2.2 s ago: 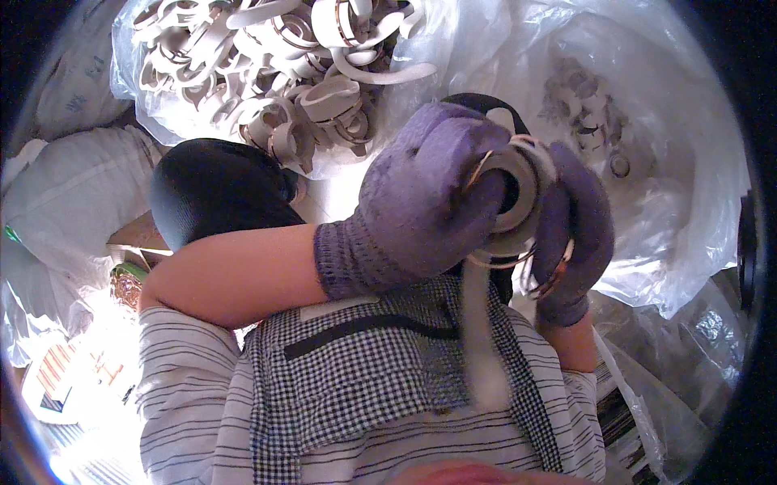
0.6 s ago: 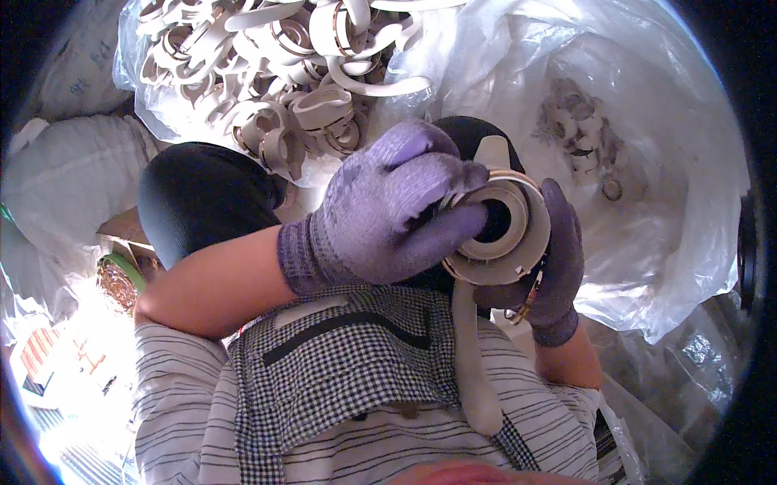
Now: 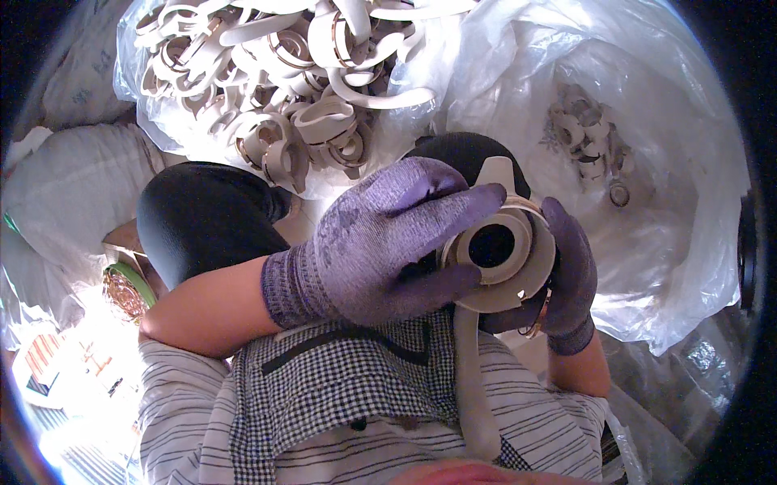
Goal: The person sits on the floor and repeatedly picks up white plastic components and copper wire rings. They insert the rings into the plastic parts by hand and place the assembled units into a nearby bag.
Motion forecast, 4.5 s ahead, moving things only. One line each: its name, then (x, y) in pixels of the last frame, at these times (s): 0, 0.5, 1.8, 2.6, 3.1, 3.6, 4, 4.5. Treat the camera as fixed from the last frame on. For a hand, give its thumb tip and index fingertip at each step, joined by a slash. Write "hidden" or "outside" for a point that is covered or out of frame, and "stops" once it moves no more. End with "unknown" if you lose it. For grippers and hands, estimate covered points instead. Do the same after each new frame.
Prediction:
white plastic lid with handle: (497, 251) (481, 250) (430, 215) (449, 210) (214, 45) (216, 60) (237, 40) hidden
copper wire ring: (497, 246) (485, 240) (451, 219) (462, 218) (211, 46) (209, 60) hidden hidden
white plastic lid with handle: hidden hidden hidden hidden hidden (589, 144) (597, 185) (506, 282)
copper wire ring: (534, 313) (529, 309) (540, 289) (527, 280) (551, 169) (566, 197) (579, 226) (558, 282)
copper wire ring: (537, 314) (531, 310) (542, 291) (530, 282) (551, 169) (566, 197) (579, 226) (562, 284)
left hand: (453, 280)/(492, 193) (446, 299)/(497, 195) (449, 273)/(462, 186) (448, 274)/(502, 199) (222, 74)/(201, 24) (189, 41)/(191, 28) (200, 6)/outside (484, 340)/(567, 289)
right hand: (480, 327)/(540, 207) (466, 315)/(526, 206) (508, 209)/(503, 164) (484, 207)/(488, 161) (560, 142)/(573, 139) (562, 137)/(573, 133) (599, 209)/(594, 199) (503, 212)/(495, 168)

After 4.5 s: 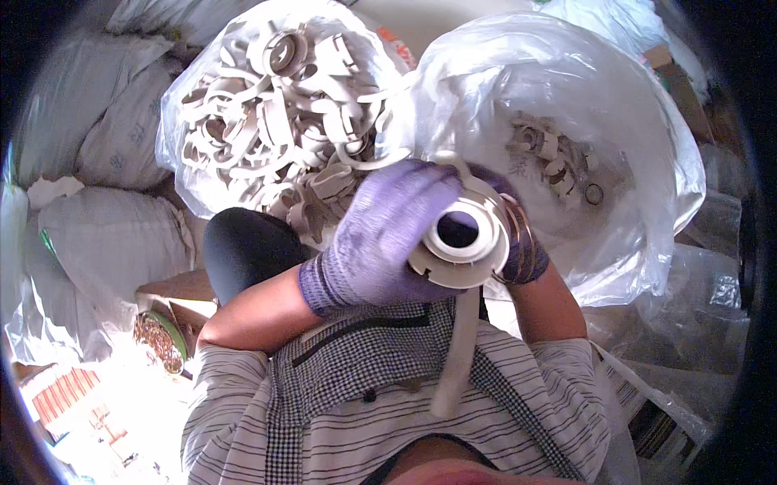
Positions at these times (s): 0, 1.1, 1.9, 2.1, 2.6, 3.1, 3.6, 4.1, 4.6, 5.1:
white plastic lid with handle: (461, 233) (447, 220) (442, 221) (440, 220) (439, 224) (440, 228) stops
copper wire ring: (515, 238) (472, 232) (465, 221) (465, 221) (437, 223) (446, 230) (442, 230) (436, 224) stops
copper wire ring: (518, 239) (572, 268) (522, 309) (520, 308) (476, 240) (480, 262) (470, 243) (472, 251) (486, 248) (492, 268)
left hand: (457, 273)/(460, 183) (433, 231)/(441, 222) (417, 222)/(431, 228) (417, 229)/(437, 223) (417, 207)/(423, 177) (415, 209)/(422, 190) (411, 214)/(427, 186) (418, 206)/(419, 189) (411, 209)/(423, 194) (424, 270)/(425, 183)
right hand: (454, 200)/(442, 175) (576, 204)/(553, 174) (507, 243)/(511, 196) (496, 244)/(504, 202) (466, 207)/(466, 179) (472, 213)/(477, 195) (472, 207)/(474, 201) (476, 209)/(472, 202) (483, 216)/(471, 191) (448, 284)/(455, 193)

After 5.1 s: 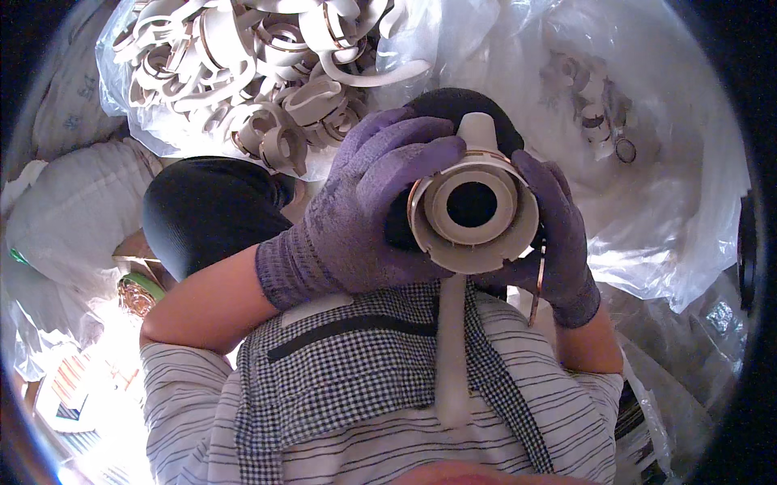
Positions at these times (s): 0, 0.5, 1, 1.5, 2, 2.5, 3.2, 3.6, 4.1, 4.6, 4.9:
white plastic lid with handle: (472, 210) (452, 196) (366, 139) (145, 20) hidden hidden hidden hidden hidden hidden hidden
copper wire ring: (472, 202) (454, 189) (376, 138) (141, 20) hidden hidden hidden hidden hidden hidden hidden
copper wire ring: (538, 281) (524, 282) (552, 100) (599, 126) (558, 395) (536, 219) (518, 204) (524, 196) (523, 186) (530, 187) (542, 180)
white plastic lid with handle: hidden hidden (566, 71) (557, 72) (481, 175) (486, 223) (492, 227) (489, 223) (487, 224) stops
left hand: (444, 260)/(470, 143) (450, 245)/(472, 127) (376, 197)/(322, 80) (157, 21)/(133, 14) (414, 168)/outside (486, 161)/(518, 147) (474, 186)/(486, 186) (471, 177)/(487, 175) (485, 174)/(497, 176) (473, 158)/(495, 168) (395, 110)/(493, 166)
right hand: (471, 274)/(509, 159) (457, 260)/(489, 144) (559, 75)/(560, 79) (580, 115)/(577, 106) (517, 396)/(510, 362) (574, 177)/(565, 131) (605, 221)/(595, 172) (595, 251)/(595, 182) (561, 216)/(574, 181) (584, 220)/(580, 180) (592, 219)/(585, 183)

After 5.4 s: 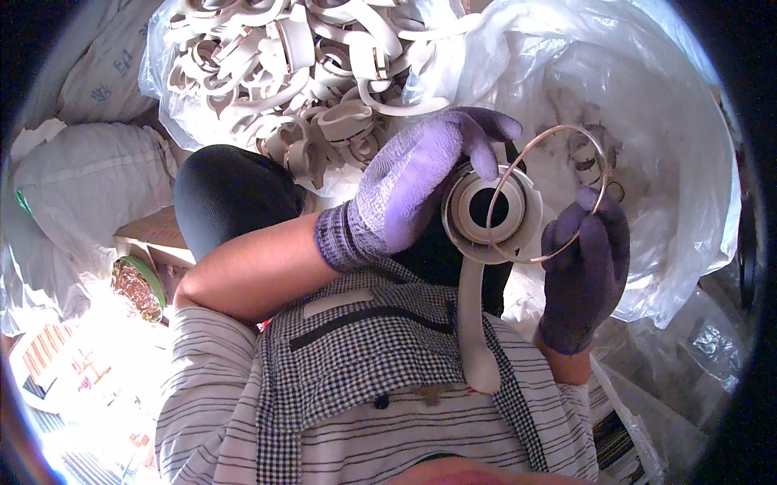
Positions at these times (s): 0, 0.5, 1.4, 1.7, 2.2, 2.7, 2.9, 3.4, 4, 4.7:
copper wire ring: (548, 194) (605, 239) (487, 209) (486, 211) (496, 209) (495, 206) (488, 204) (491, 202) (494, 200) outside
white plastic lid with handle: (490, 212) (494, 212) (489, 211) (485, 208) (495, 212) (495, 209) (489, 208) (491, 207) (494, 206) outside
left hand: (439, 127)/(494, 174) (457, 141)/(497, 169) (480, 182)/(477, 164) (459, 190)/(471, 160) (466, 184)/(491, 151) (462, 207)/(496, 150) (459, 250)/(494, 149) (463, 245)/(495, 152) (497, 243)/(515, 158) (282, 2)/outside
right hand: (585, 218)/(581, 188) (566, 217)/(562, 192) (528, 203)/(536, 177) (527, 193)/(532, 169) (540, 197)/(539, 174) (458, 283)/(532, 188) (456, 276)/(531, 180) (465, 260)/(518, 151) (499, 184)/(510, 150) (505, 166)/(499, 136)

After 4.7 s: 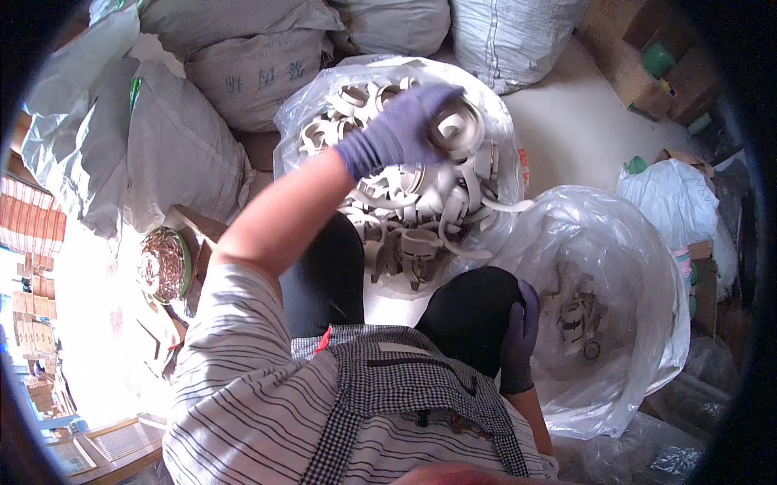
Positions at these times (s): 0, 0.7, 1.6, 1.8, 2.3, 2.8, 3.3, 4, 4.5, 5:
copper wire ring: (454, 129) (492, 152) (464, 377) (445, 411) (444, 441) (435, 462) (418, 454) (419, 409) (434, 367) (438, 115)
white plastic lid with handle: (454, 129) (489, 153) (481, 380) (465, 415) (454, 447) (434, 466) (415, 462) (415, 419) (430, 381) (432, 124)
left hand: (448, 154)/(462, 94) (451, 214)/(483, 86) (430, 413)/(453, 343) (408, 461)/(429, 370) (399, 478)/(443, 409) outside/(457, 452) (378, 472)/(439, 409) (396, 428)/(398, 402) (405, 389)/(404, 351) (411, 125)/(418, 92)
right hand: (519, 304)/(519, 285) (511, 304)/(519, 284) (416, 428)/(473, 371) (404, 444)/(454, 392) (412, 466)/(445, 410) (413, 472)/(420, 394) (416, 455)/(443, 435) (427, 423)/(445, 410) (440, 391)/(463, 376) (492, 329)/(522, 312)

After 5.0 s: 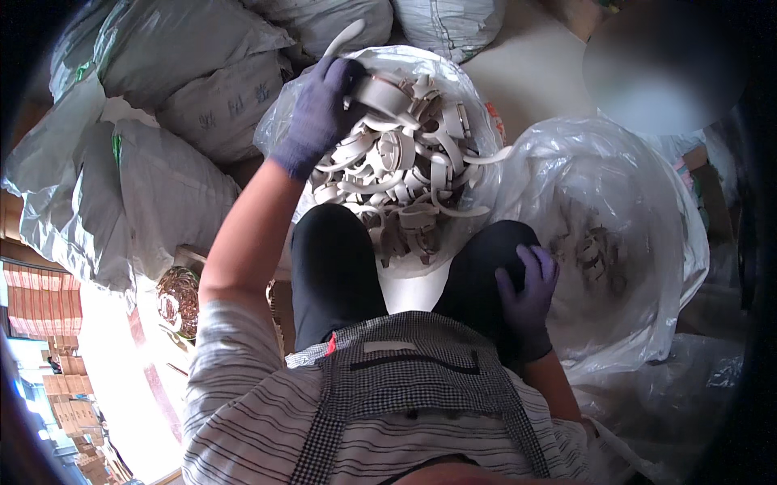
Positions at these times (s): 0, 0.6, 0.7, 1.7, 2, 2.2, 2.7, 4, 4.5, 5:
bunch of copper wire rings: hidden hidden hidden hidden (264, 336) (263, 335) (247, 329) (592, 285) (602, 276) (584, 285)
left hand: (365, 104)/(361, 73) (329, 260)/(315, 234) (303, 300)/(290, 281) (288, 355)/(282, 350) (277, 348)/(270, 340) (266, 342)/(262, 337) (248, 334)/(244, 329) (234, 199)/(226, 191) (213, 209)/(213, 211) (212, 222)/(214, 215)
right hand: (503, 272)/(526, 247) (556, 251)/(555, 249) (544, 230)/(546, 227) (398, 272)/(387, 257) (405, 280)/(390, 258) (399, 287)/(383, 258) (371, 309)/(358, 274) (592, 278)/(594, 277) (612, 278)/(614, 280) (592, 284)/(591, 284)

